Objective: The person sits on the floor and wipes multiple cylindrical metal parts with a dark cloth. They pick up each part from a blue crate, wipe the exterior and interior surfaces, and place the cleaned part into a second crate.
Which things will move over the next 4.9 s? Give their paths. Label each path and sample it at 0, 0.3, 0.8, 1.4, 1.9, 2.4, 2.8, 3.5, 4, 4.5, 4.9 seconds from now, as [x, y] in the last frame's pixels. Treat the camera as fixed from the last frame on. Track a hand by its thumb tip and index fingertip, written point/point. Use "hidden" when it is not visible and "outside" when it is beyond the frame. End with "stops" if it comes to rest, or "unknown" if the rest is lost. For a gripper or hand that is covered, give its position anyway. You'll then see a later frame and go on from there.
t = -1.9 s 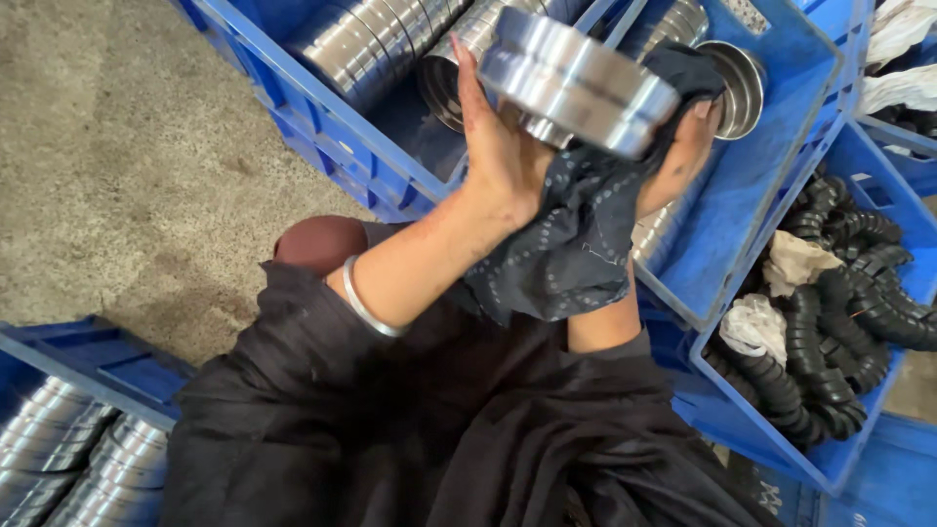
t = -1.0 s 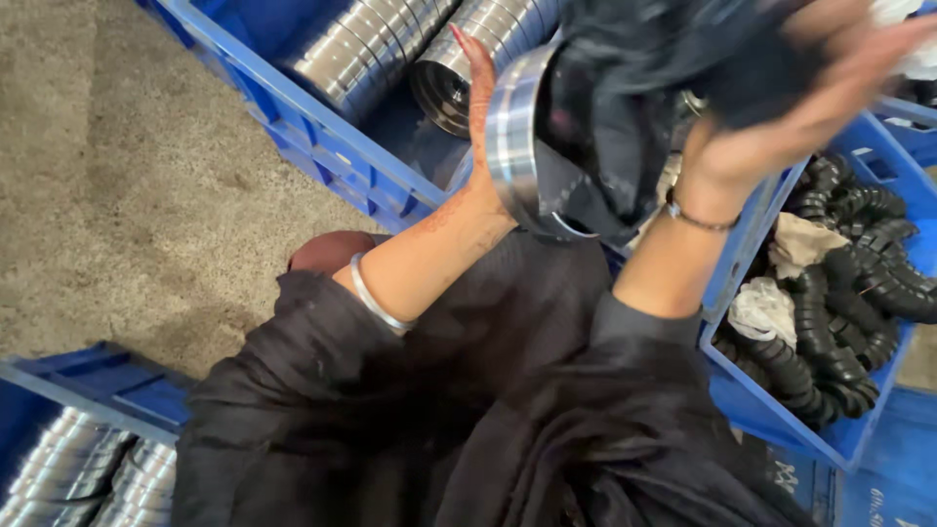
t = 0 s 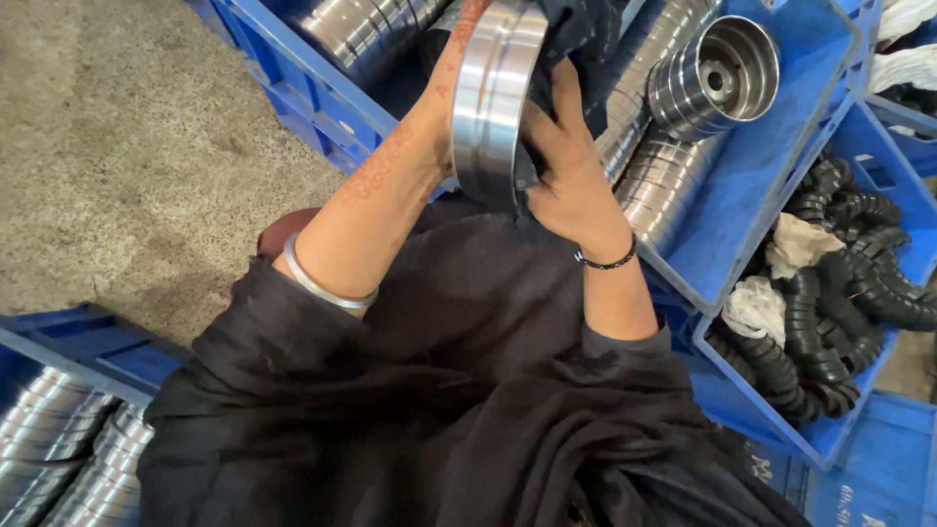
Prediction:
round steel drum part: [498, 102] [584, 95] [546, 94] [550, 91] [587, 103] [611, 106] [606, 107] [595, 93] [477, 48] [517, 74] [535, 91]
dark patterned cloth: [574, 66] [532, 203] [632, 87] [671, 77] [525, 211] [548, 215] [696, 101] [644, 156] [578, 133] [606, 135] [648, 113]
left hand: outside/[556, 21] [591, 22]/outside outside/[604, 34] [567, 3]/[603, 31] [594, 19]/outside [643, 80]/[629, 24] [600, 22]/[638, 13] [575, 23]/[576, 16] outside/[505, 19] outside/[561, 21] outside/[583, 29]
right hand: [506, 164]/[507, 97] [537, 136]/[554, 64] [513, 172]/[547, 97] [515, 175]/[541, 105] [541, 151]/[562, 93] [572, 132]/[584, 95] [551, 174]/[566, 126] [669, 132]/[657, 86] [635, 117]/[640, 114] [657, 158]/[679, 111] [693, 107]/[716, 108]

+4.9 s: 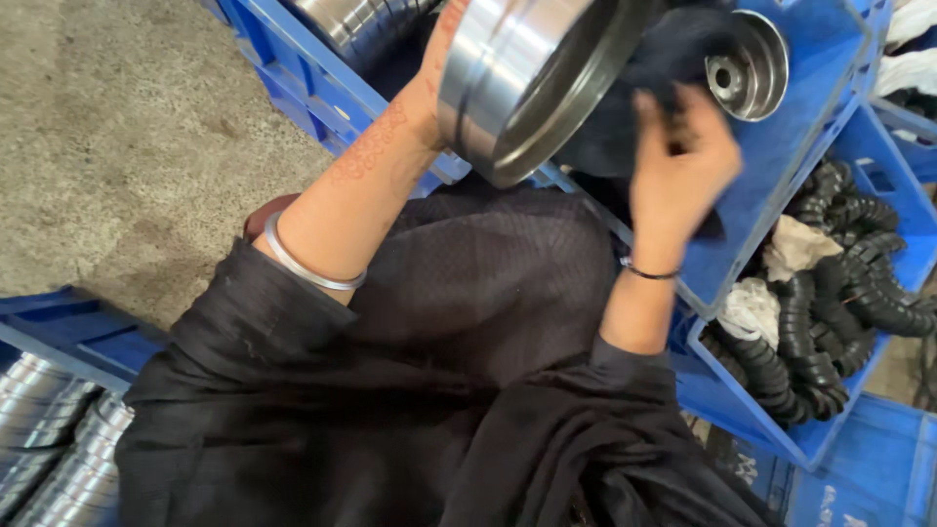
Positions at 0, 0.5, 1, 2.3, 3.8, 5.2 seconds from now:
round steel drum part: [534, 76] [570, 90] [622, 128] [597, 119] [527, 85] [524, 82]
dark patterned cloth: [651, 102] [595, 165] [574, 245] [536, 231] [613, 87] [575, 127]
left hand: outside/[587, 11] [554, 9]/[614, 30] [627, 87]/[657, 9] [601, 29]/outside outside/[561, 6] outside/[543, 0]
right hand: [699, 96]/[722, 99] [524, 189]/[541, 152] [569, 150]/[573, 115] [577, 159]/[593, 113] [516, 202]/[533, 100] [481, 193]/[563, 128]

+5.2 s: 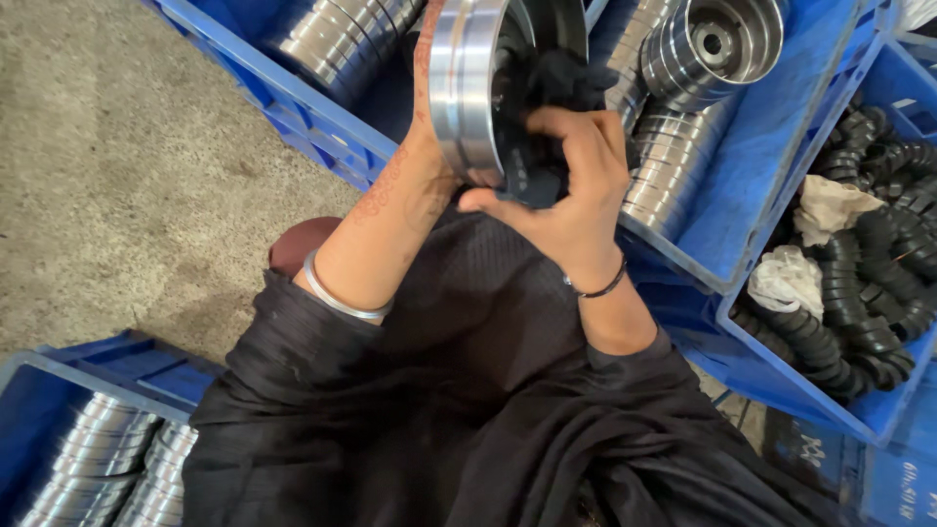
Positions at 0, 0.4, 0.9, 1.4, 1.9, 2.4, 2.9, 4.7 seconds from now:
round steel drum part: [501, 85] [526, 114] [536, 101] [551, 108] [527, 99] [577, 157] hidden hidden
dark patterned cloth: [545, 124] [573, 146] [559, 161] [597, 179] [531, 185] [671, 178] [607, 149] [564, 158]
left hand: outside/[505, 2] outside/[558, 11] [499, 1]/[563, 11] [544, 19]/[566, 10] [484, 4]/[558, 40] [604, 24]/[601, 77] unknown
right hand: [461, 203]/[535, 127] [543, 219]/[519, 154] [561, 120]/[572, 85] [709, 167]/[636, 117] [498, 197]/[556, 154] [681, 149]/[683, 108] [532, 163]/[571, 148] [488, 170]/[532, 152]

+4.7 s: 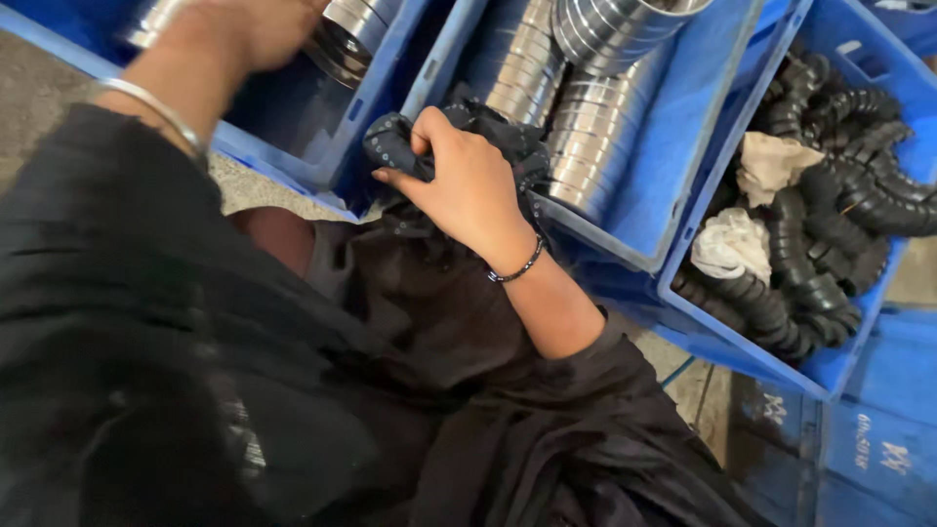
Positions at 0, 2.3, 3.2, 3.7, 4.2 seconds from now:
dark patterned cloth: [461, 154] [520, 105] [428, 161] [422, 111] [414, 118]
round steel drum part: hidden [316, 53] [455, 133] [401, 75] [426, 137]
left hand: [321, 18]/[325, 8] outside/[240, 28] [342, 38]/[331, 117] [449, 83]/[423, 82] [297, 39]/[328, 76]
right hand: [380, 176]/[425, 151] [616, 34]/outside [504, 50]/[479, 48] [505, 20]/[495, 29] [469, 52]/[449, 18]

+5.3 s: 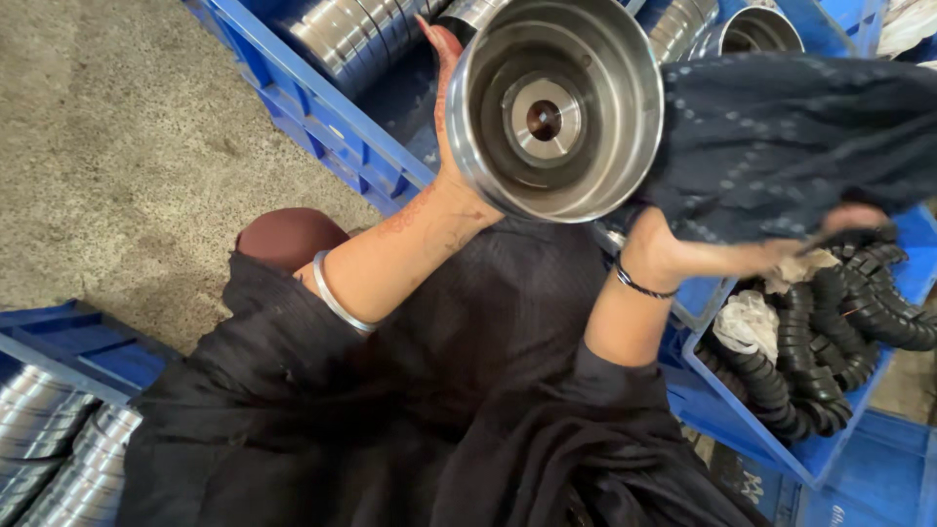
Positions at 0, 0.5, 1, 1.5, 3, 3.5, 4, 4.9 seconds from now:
dark patterned cloth: [783, 146] [824, 205] [578, 181] [577, 235] [591, 208] [586, 208] [578, 232] [648, 231]
round steel drum part: [553, 110] [583, 185] [543, 124] [561, 142] [568, 115] [537, 124] [679, 130] [781, 138]
left hand: [454, 14]/[583, 23] [466, 56]/[635, 61] [419, 40]/[565, 43] [532, 65]/[559, 39] [548, 90]/[512, 33] [499, 47]/[542, 71] [467, 242]/[443, 253] [275, 52]/[252, 53]
right hand: [827, 239]/[872, 172] [844, 272]/[906, 234] [603, 199]/[632, 129] [625, 112]/[591, 96] [620, 135]/[602, 101] [525, 171]/[551, 138] [748, 222]/[724, 171] [841, 210]/[831, 146]

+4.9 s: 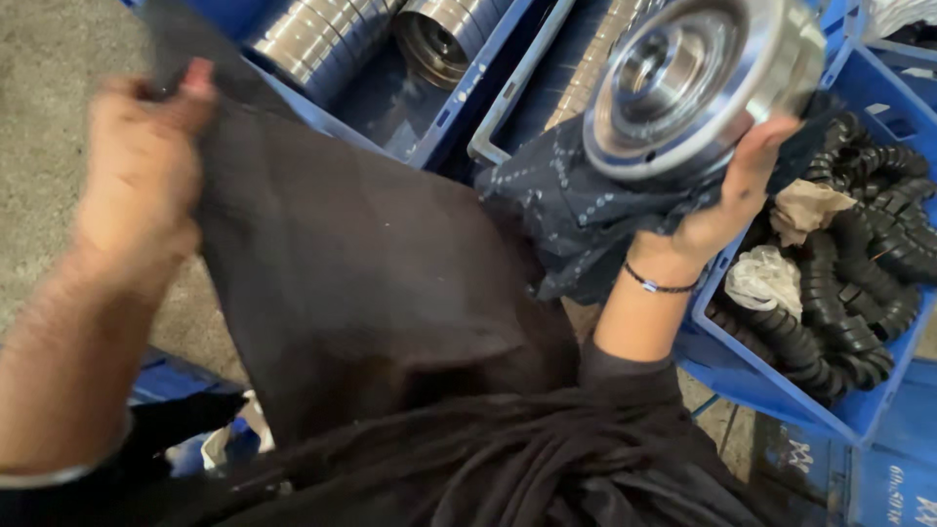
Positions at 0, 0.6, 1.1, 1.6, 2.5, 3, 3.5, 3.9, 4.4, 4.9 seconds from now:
dark patterned cloth: [593, 205] [467, 134] [490, 117] [504, 141] [625, 83] [494, 127] [530, 170] [519, 180] [518, 146] [528, 142]
round steel drum part: [703, 85] [474, 27] [483, 12] [433, 61] [413, 51] [426, 76] [463, 80] [474, 77] [455, 69] [462, 69]
left hand: [207, 100]/[193, 105] [294, 10]/outside outside outside/[462, 5] outside outside outside [440, 4]/outside outside outside
right hand: [776, 147]/[756, 83] outside [453, 27]/outside [469, 156]/[488, 95] [664, 82]/[665, 31] [476, 99]/[470, 44] [482, 94]/[486, 40] [477, 98]/[485, 43] [462, 106]/[471, 51] [474, 103]/[489, 46]

